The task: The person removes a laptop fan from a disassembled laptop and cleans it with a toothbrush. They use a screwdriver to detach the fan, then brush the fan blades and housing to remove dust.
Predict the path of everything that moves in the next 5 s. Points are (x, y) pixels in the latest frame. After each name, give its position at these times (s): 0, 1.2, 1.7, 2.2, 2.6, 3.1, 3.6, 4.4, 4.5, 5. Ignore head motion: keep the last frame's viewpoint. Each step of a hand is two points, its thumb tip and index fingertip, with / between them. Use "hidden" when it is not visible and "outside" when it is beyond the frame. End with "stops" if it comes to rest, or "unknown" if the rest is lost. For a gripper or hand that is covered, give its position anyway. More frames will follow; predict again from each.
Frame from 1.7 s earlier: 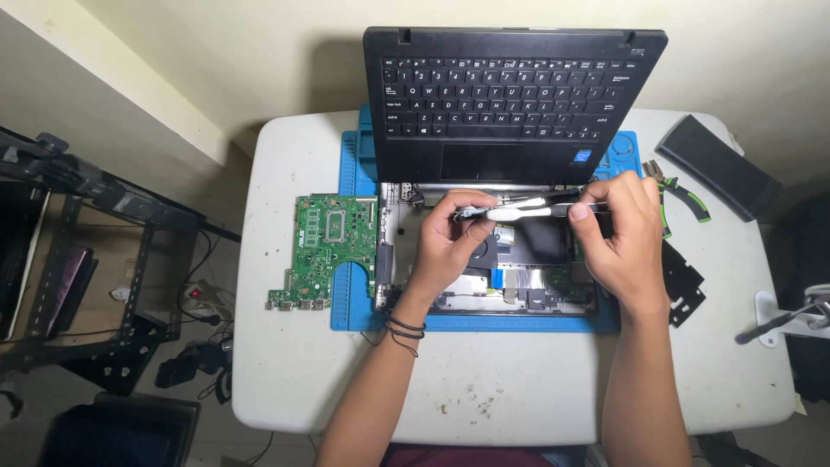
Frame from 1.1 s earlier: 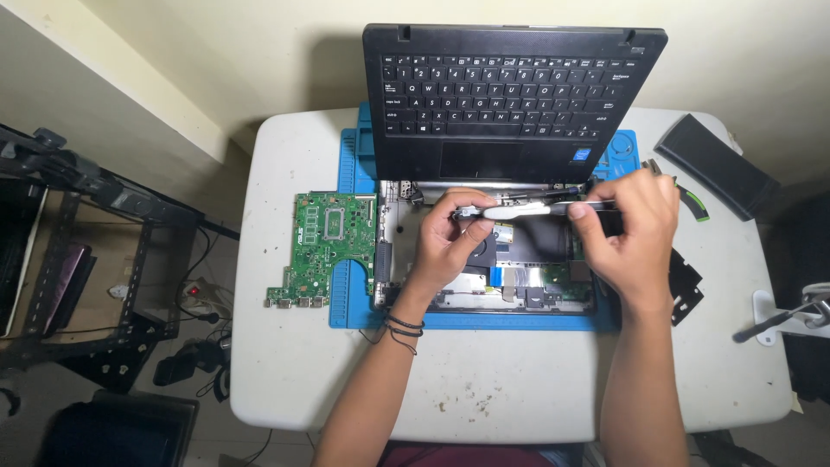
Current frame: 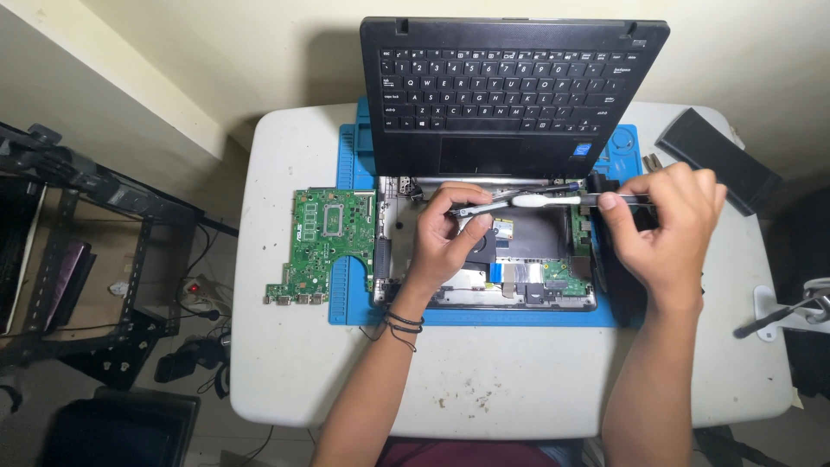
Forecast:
white and gray toothbrush: (580, 200) (583, 202) (532, 213) (535, 210) (595, 201) (590, 196) (531, 255) (548, 204) (556, 201) (576, 197)
flat black and silver laptop drive: (493, 205) (484, 207) (493, 210) (490, 208) (479, 204) (474, 199) (509, 213) (491, 200) stops
left hand: (486, 215)/(487, 201) (475, 220)/(474, 207) (492, 225)/(485, 212) (481, 222)/(475, 211) (466, 219)/(462, 206) (451, 207)/(447, 192) (499, 231)/(500, 202) (482, 213)/(487, 195) (481, 212)/(486, 194) (469, 206)/(474, 191)
right hand: (606, 193)/(622, 204) (609, 192)/(620, 206) (548, 209)/(571, 209) (559, 202)/(577, 210) (622, 191)/(636, 209) (601, 199)/(599, 199) (528, 215)/(533, 205) (577, 194)/(594, 210) (582, 193)/(601, 210) (602, 188)/(618, 204)

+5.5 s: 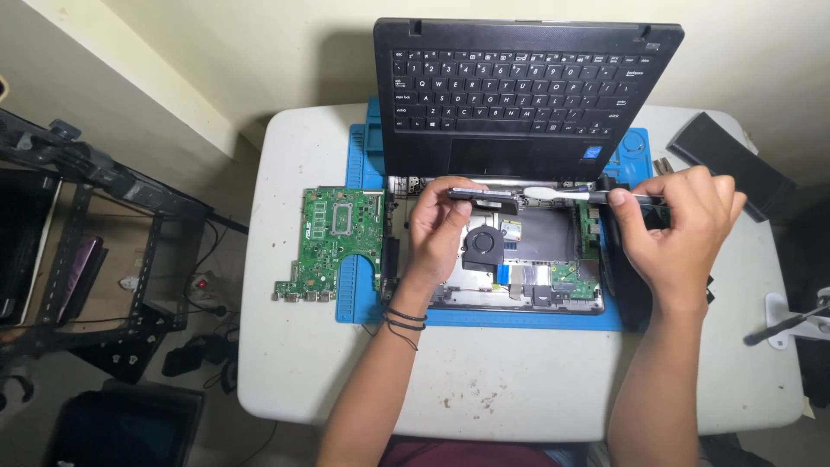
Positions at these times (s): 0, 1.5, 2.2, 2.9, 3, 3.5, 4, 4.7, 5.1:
white and gray toothbrush: (590, 196) (529, 207) (574, 204) (524, 241) (527, 251) (526, 260) (553, 207) (570, 206) (572, 205)
flat black and silver laptop drive: (485, 200) (492, 206) (485, 202) (499, 207) (503, 210) (507, 219) (492, 201) (491, 200) (486, 201)
left hand: (467, 206)/(469, 187) (482, 213)/(482, 199) (468, 214)/(469, 199) (476, 213)/(474, 200) (480, 217)/(478, 203) (518, 229)/(517, 210) (489, 212)/(486, 195) (478, 211)/(478, 195) (473, 215)/(471, 197)
right hand: (616, 188)/(637, 204) (554, 201)/(573, 209) (607, 191)/(625, 212) (529, 214)/(534, 199) (533, 213)/(537, 200) (531, 217)/(535, 205) (578, 201)/(591, 204) (601, 195)/(611, 207) (603, 192)/(614, 208)

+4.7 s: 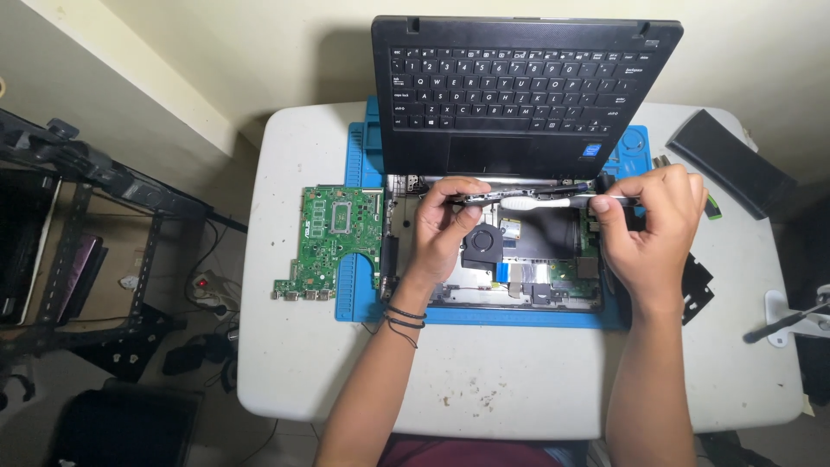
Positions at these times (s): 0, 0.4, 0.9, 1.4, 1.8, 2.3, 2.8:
white and gray toothbrush: (569, 202) (572, 202) (578, 200) (586, 200) (570, 200) (568, 196) (569, 181)
flat black and silver laptop drive: (490, 197) (485, 198) (478, 199) (475, 197) (467, 195) (460, 192) (448, 182)
left hand: (477, 208)/(477, 191) (473, 212)/(470, 194) (468, 214)/(468, 194) (460, 213)/(459, 194) (451, 209)/(450, 191) (441, 203)/(446, 181) (430, 184)/(433, 171)
right hand: (600, 191)/(611, 203) (603, 189)/(614, 205) (613, 188)/(625, 207) (615, 187)/(627, 205) (599, 189)/(610, 207) (598, 185)/(610, 203) (600, 182)/(604, 194)

